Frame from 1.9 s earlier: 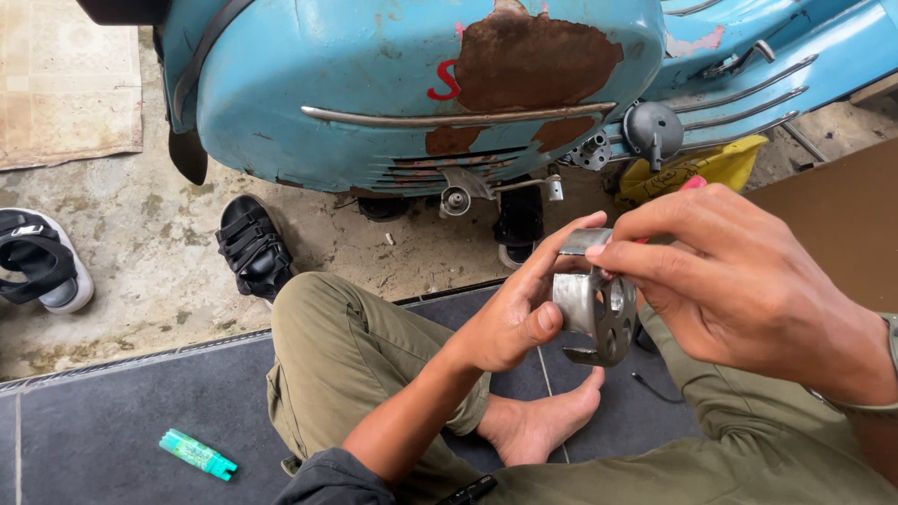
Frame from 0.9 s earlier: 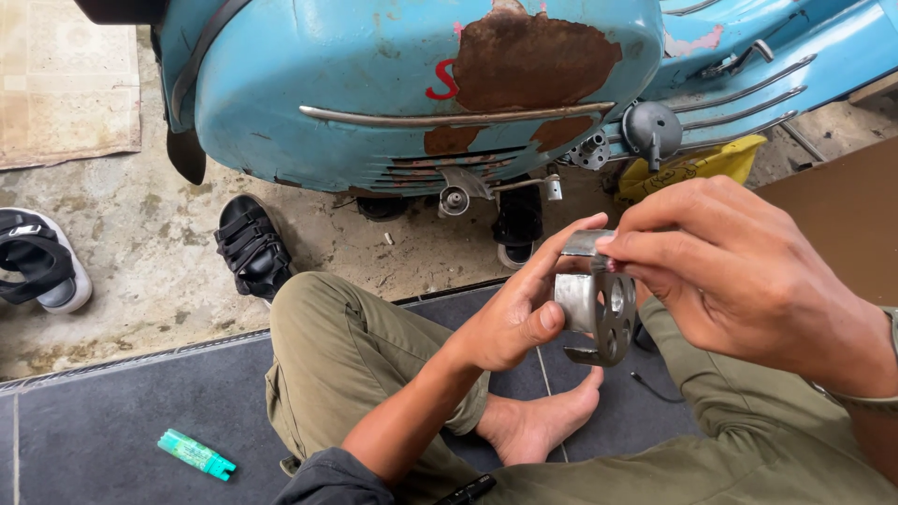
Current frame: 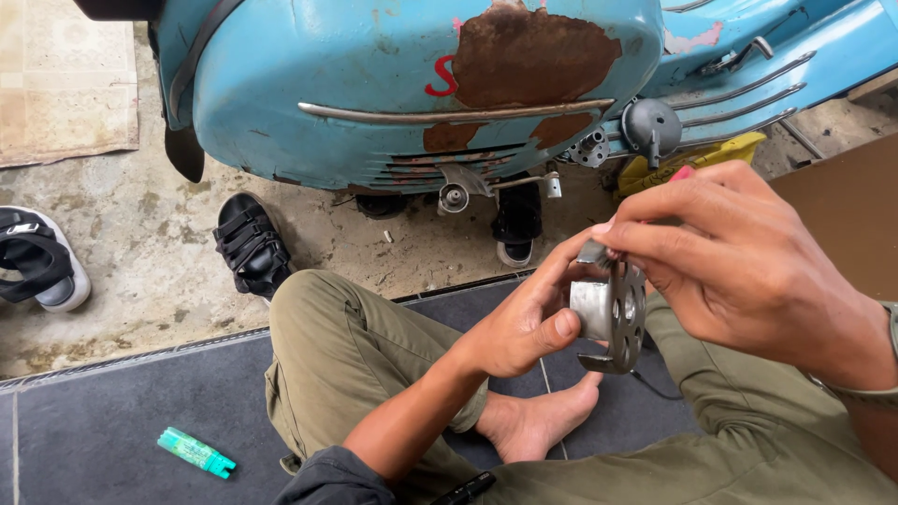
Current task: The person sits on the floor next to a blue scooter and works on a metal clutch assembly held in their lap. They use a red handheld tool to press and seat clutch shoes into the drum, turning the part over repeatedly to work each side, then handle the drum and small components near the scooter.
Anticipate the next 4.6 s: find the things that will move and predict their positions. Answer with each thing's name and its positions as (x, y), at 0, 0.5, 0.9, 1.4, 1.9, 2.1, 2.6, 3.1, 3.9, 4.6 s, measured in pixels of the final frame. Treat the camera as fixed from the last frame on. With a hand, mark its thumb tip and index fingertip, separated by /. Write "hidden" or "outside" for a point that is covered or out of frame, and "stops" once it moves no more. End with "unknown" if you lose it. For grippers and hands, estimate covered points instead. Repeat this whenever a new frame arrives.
metal clutch drum with holes: (609, 307) (593, 296) stops
red handheld tool: (659, 208) hidden hidden hidden hidden hidden (642, 229) hidden hidden (643, 230)
left hand: (574, 319)/(604, 232) (557, 307)/(597, 217) (558, 308)/(598, 219) (552, 304)/(595, 217) (549, 303)/(591, 218) stops
right hand: (647, 258)/(612, 239) (648, 259)/(608, 239) (637, 259)/(613, 238) (636, 262)/(599, 240) (631, 263)/(592, 238) stops

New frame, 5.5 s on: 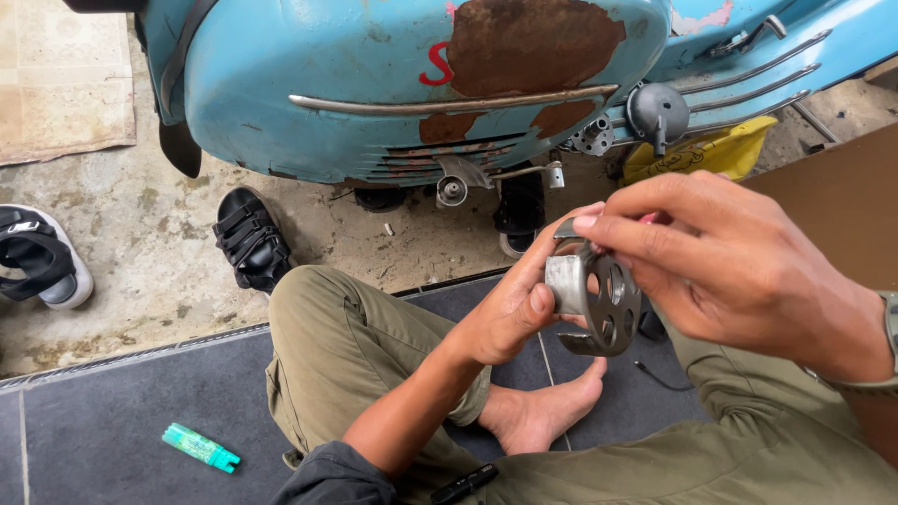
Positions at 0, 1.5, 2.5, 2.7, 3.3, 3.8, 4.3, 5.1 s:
right hand: (628, 250)/(588, 227) (640, 247)/(596, 220) (629, 258)/(583, 231) (635, 246)/(591, 219) (641, 245)/(594, 219) (641, 245)/(594, 219) (636, 244)/(591, 217) (648, 242)/(599, 217)

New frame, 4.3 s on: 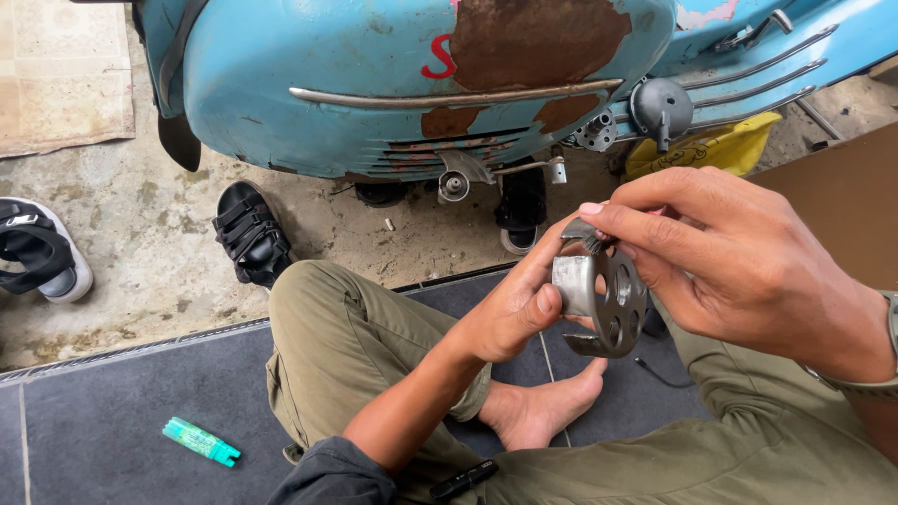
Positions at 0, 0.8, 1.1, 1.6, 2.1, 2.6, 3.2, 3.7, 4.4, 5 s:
left hand: (553, 297)/(594, 211) (558, 302)/(604, 215) (561, 302)/(606, 216) (562, 306)/(606, 220) (563, 308)/(611, 222) (562, 305)/(610, 218) (565, 307)/(612, 221) (564, 303)/(611, 219) (559, 296)/(605, 213) (574, 298)/(609, 210)
right hand: (640, 242)/(595, 214) (652, 240)/(604, 214) (652, 237)/(604, 214) (645, 242)/(601, 221) (638, 252)/(600, 232) (645, 247)/(604, 228) (644, 237)/(606, 220) (641, 246)/(606, 235) (649, 237)/(613, 219) (653, 242)/(610, 224)

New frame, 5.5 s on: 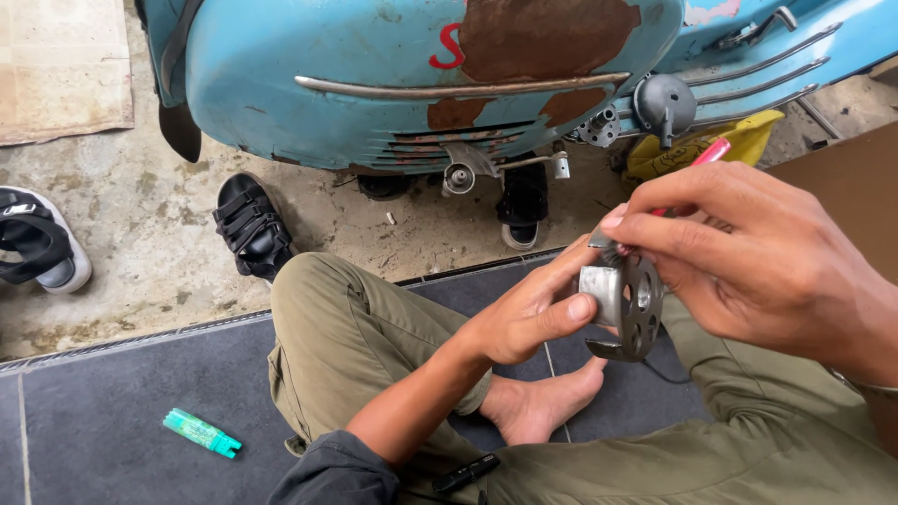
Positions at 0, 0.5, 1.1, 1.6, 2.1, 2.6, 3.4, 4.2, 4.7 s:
metal clutch drum with holes: (620, 296) (621, 299) (621, 303) (617, 299) (605, 285) (606, 286) (598, 290) (571, 253) (569, 248)
red handheld tool: (666, 205) (666, 209) (665, 213) (666, 212) (665, 222) (669, 221) (667, 216) (705, 167) (690, 171)
left hand: (587, 306)/(627, 229) (590, 309)/(630, 231) (596, 331)/(632, 237) (587, 314)/(619, 208) (556, 300)/(613, 203) (570, 303)/(617, 208) (540, 290)/(626, 215) (546, 239)/(588, 185) (540, 228)/(591, 184)
right hand: (657, 245)/(620, 228) (663, 245)/(621, 228) (654, 253)/(613, 234) (663, 247)/(616, 228) (647, 253)/(611, 242) (653, 250)/(617, 232) (648, 256)/(619, 245) (677, 189)/(652, 173) (677, 163)/(659, 146)

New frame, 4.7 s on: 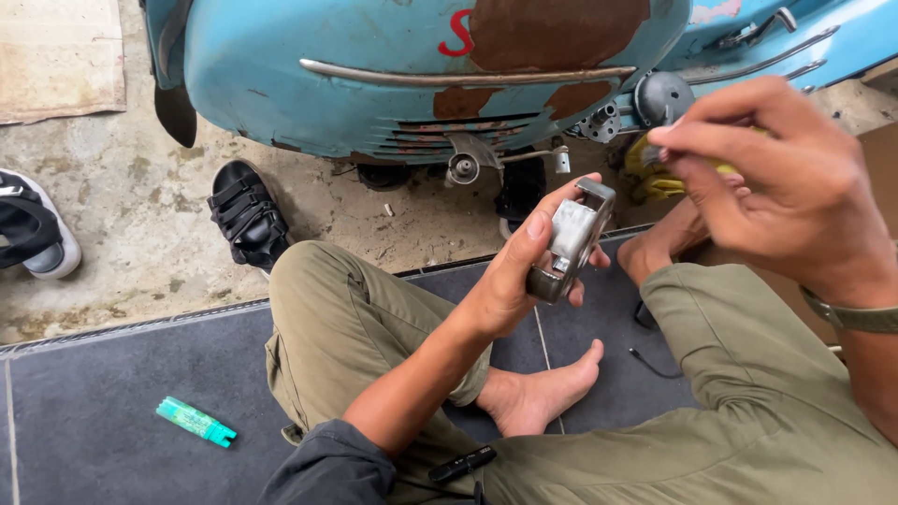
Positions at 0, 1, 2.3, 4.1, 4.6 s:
metal clutch drum with holes: (571, 241) (554, 225) (518, 260) (498, 219) (499, 217)
red handheld tool: (693, 160) (658, 161) (568, 322) hidden hidden
left hand: (544, 220)/(593, 178) (517, 207)/(566, 156) (543, 300)/(490, 205) (490, 211)/(479, 168) (491, 210)/(479, 166)
right hand: (679, 157)/(662, 139) (620, 208)/(584, 197) (562, 251)/(542, 231) unknown

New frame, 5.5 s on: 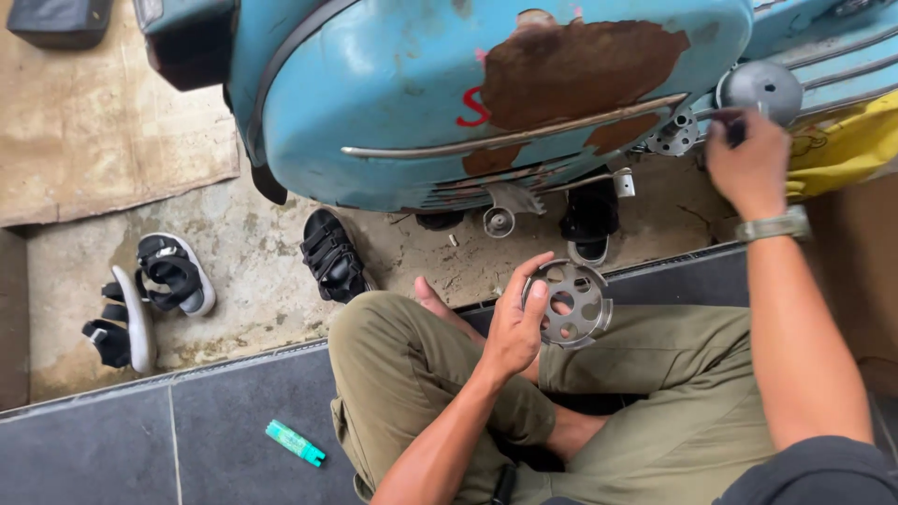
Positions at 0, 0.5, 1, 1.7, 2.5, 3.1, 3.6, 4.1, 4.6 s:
metal clutch drum with holes: (568, 303) (573, 301) (573, 293) (551, 278) (548, 278) (548, 272) (549, 267) (558, 274) (556, 280)
perforated clutch plate with center hub: (673, 133) (667, 142) (716, 146) (576, 282) (557, 282) (556, 276) (548, 265) (557, 272) (555, 278)
left hand: (543, 284)/(550, 256) (554, 280)/(549, 258) (540, 269)/(549, 264) (508, 253)/(536, 235) (500, 257)/(532, 234) (507, 256)/(529, 230) (521, 256)/(525, 238) (530, 262)/(539, 246) (536, 268)/(536, 251)
right hand: (717, 125)/(719, 113) (673, 146)/(683, 122) (711, 153)/(728, 137) (574, 294)/(583, 271) (555, 305)/(566, 287) (554, 298)/(567, 274) (673, 180)/(677, 168) (653, 135)/(660, 128) (654, 133)/(660, 126)

